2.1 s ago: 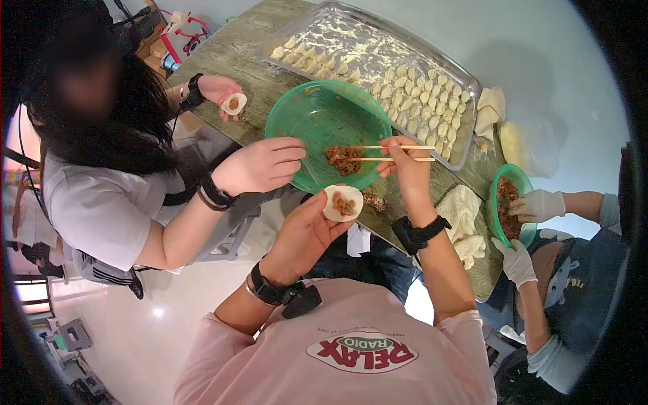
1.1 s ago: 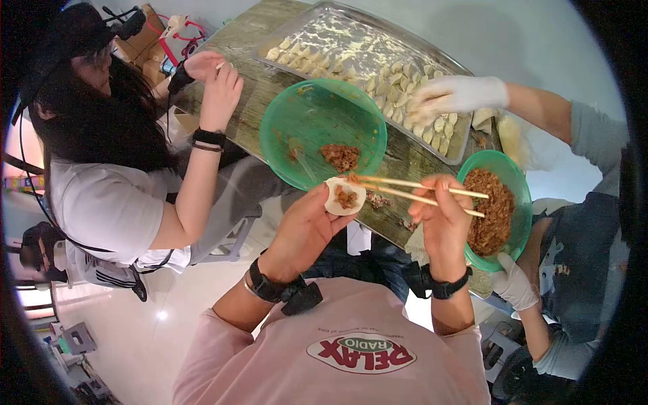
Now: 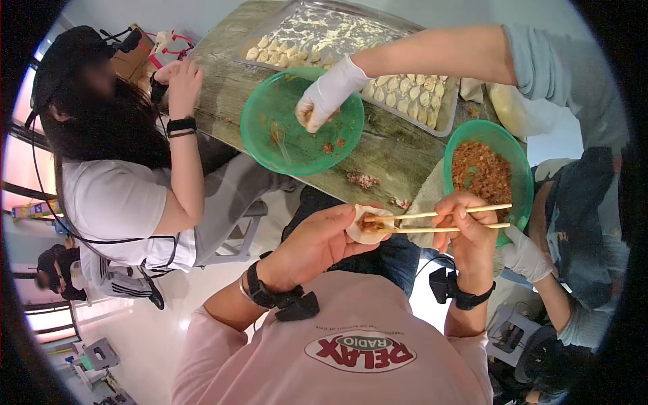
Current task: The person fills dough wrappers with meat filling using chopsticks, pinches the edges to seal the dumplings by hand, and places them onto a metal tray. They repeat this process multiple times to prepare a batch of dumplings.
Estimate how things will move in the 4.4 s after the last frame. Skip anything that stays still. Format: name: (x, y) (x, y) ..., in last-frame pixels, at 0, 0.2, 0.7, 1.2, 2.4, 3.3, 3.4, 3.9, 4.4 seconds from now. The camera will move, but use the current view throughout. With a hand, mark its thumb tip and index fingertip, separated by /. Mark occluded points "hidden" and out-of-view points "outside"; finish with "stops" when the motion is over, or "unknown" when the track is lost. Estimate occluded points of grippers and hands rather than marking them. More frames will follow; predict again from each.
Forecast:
pair of wooden chopsticks: (440, 221) (442, 219) (443, 228) (504, 227) (526, 200) (547, 229) (549, 231) (549, 259) (543, 260)
dumpling wrapper with meat filling: (371, 225) (376, 228) hidden hidden (408, 222) (484, 219) (489, 216) (500, 218) (472, 227)
right hand: (464, 204)/(445, 212) (467, 202)/(446, 209) (472, 209)/(452, 219) (542, 228)/(523, 220) (530, 189)/(523, 189) (550, 223)/(542, 217) (554, 226)/(547, 219) (544, 272)/(534, 259) (546, 277)/(530, 265)

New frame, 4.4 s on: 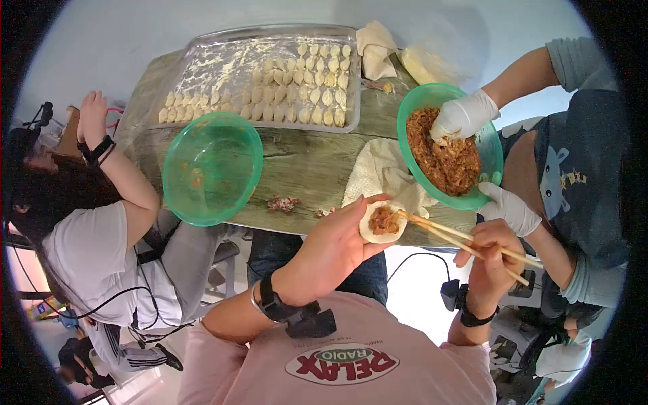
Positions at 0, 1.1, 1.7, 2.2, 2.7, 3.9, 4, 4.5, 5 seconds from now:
pair of wooden chopsticks: (470, 244) (443, 216) (448, 221) (477, 199) (470, 181) (238, 193) stops
dumpling wrapper with meat filling: (383, 222) (365, 210) (374, 210) (369, 207) (340, 214) (215, 231) (221, 228) (281, 238) (308, 242)
left hand: (361, 198)/(391, 199) (341, 189)/(372, 188) (351, 189)/(380, 186) (342, 184)/(375, 186) (311, 195)/(345, 193) (186, 228)/(216, 208) (193, 226)/(223, 204) (247, 223)/(278, 202) (284, 226)/(309, 211)
right hand: (494, 254)/(474, 242) (469, 198)/(452, 204) (465, 208)/(448, 208) (498, 190)/(481, 190) (476, 174)/(470, 169) (255, 199)/(234, 189) (266, 210)/(248, 193) (290, 215)/(288, 211) (310, 223)/(313, 223)

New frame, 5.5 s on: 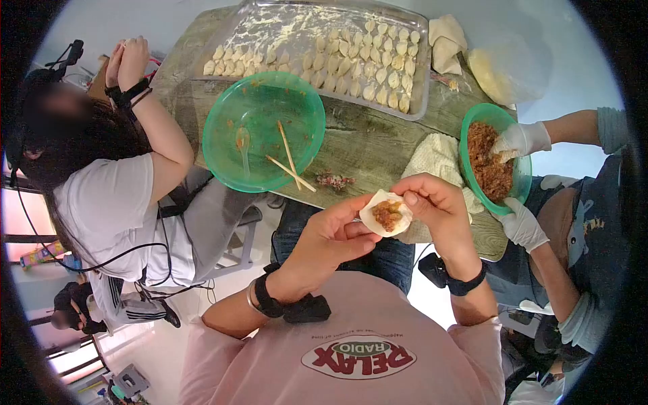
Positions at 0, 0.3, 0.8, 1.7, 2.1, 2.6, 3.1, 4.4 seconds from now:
dumpling wrapper with meat filling: (386, 214) (387, 216) (390, 216) (392, 235) (392, 241) (389, 237) (397, 233) (407, 248)
left hand: (375, 247)/(379, 199) (381, 236)/(380, 193) (382, 228)/(385, 196) (391, 247)/(397, 221) (388, 251)/(396, 225) (389, 247)/(394, 220) (393, 246)/(396, 219) (395, 254)/(399, 234)
right hand: (404, 193)/(395, 194) (412, 198)/(397, 201) (404, 237)/(400, 205) (409, 244)/(410, 230) (411, 241)/(409, 235) (407, 241)/(406, 229) (410, 238)/(411, 224) (423, 251)/(421, 240)

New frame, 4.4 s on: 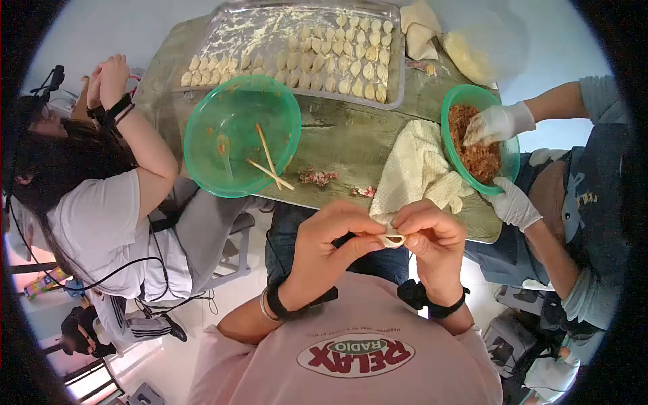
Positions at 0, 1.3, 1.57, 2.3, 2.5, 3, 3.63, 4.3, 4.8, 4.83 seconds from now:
dumpling wrapper with meat filling: (391, 238) (384, 235) (382, 233) (376, 220) (379, 222) (364, 202) (383, 212) (382, 227) hidden hidden
left hand: (379, 245)/(381, 225) (379, 236)/(379, 226) (374, 234)/(373, 221) (362, 197)/(387, 186) (365, 199)/(387, 193) (350, 178)/(383, 180) (369, 185)/(394, 191) (379, 203)/(404, 211) (395, 247)/(398, 205) (393, 246)/(395, 199)
right hand: (407, 239)/(405, 228) (387, 240)/(393, 225) (385, 234)/(389, 225) (396, 208)/(386, 200) (392, 212)/(388, 201) (416, 182)/(383, 174) (395, 184)/(365, 195) (392, 203)/(371, 201) (383, 232)/(370, 198) (383, 229)/(369, 198)

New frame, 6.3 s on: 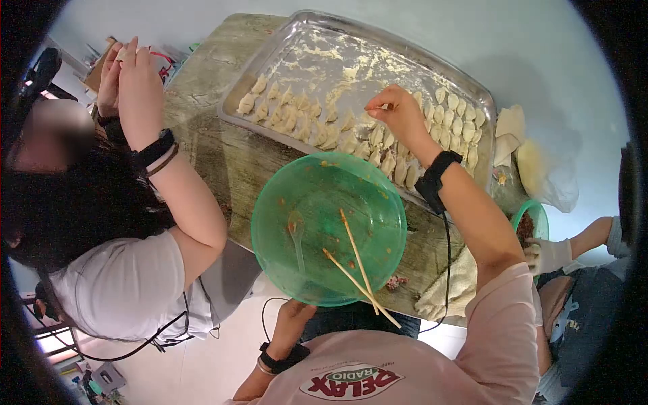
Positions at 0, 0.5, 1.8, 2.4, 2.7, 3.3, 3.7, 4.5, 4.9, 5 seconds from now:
cream knitted cloth: (450, 289) (450, 289) (450, 289) (456, 301) (429, 286) (414, 280) (415, 269) (408, 274) stops
small stack of round dough wrappers: hidden hidden hidden (515, 341) (515, 341) (515, 341) (515, 341) (499, 326) (492, 323) (492, 324)
left hand: (314, 305)/(317, 294) (312, 304)/(314, 294) (399, 335)/(407, 325) (465, 316)/(474, 309) (449, 315)/(456, 289) (432, 308)/(434, 284) (418, 299)/(415, 271) (434, 327)/(448, 318) (432, 329)/(441, 324) (431, 329)/(441, 323)
right hand: (371, 112)/(371, 108) (369, 120)/(365, 119) (459, 323)/(463, 313) (465, 355)/(472, 353) (483, 317)/(495, 304) (488, 315)/(499, 304) (463, 297)/(473, 282) (462, 280)/(472, 260) (461, 278)/(467, 265) (459, 279)/(467, 265)

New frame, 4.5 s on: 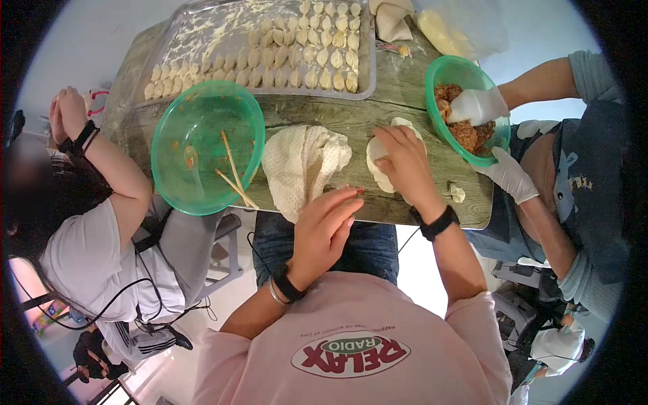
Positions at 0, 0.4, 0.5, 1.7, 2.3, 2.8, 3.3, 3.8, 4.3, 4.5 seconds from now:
small stack of round dough wrappers: (380, 162) (380, 169) (380, 170) (319, 203) (383, 208) (404, 205) (367, 204) (332, 207) (329, 206) (324, 212)
single round dough wrapper: hidden hidden hidden hidden hidden hidden (365, 208) (409, 183) (409, 174) (409, 174)
left hand: (349, 219)/(358, 201) (349, 222)/(356, 212) (349, 223)/(357, 212) (355, 197)/(347, 165) (371, 193)/(368, 179) (374, 211)/(375, 183) (348, 188)/(379, 174) (327, 181)/(359, 172) (328, 186)/(364, 175) (325, 190)/(362, 174)
right hand: (382, 160)/(379, 131) (385, 161)/(381, 141) (382, 163)/(382, 142) (384, 180)/(373, 167) (390, 201)/(380, 184) (396, 202)/(381, 186) (375, 212)/(367, 199) (424, 178)/(419, 169) (351, 222)/(358, 194) (354, 216)/(359, 193)

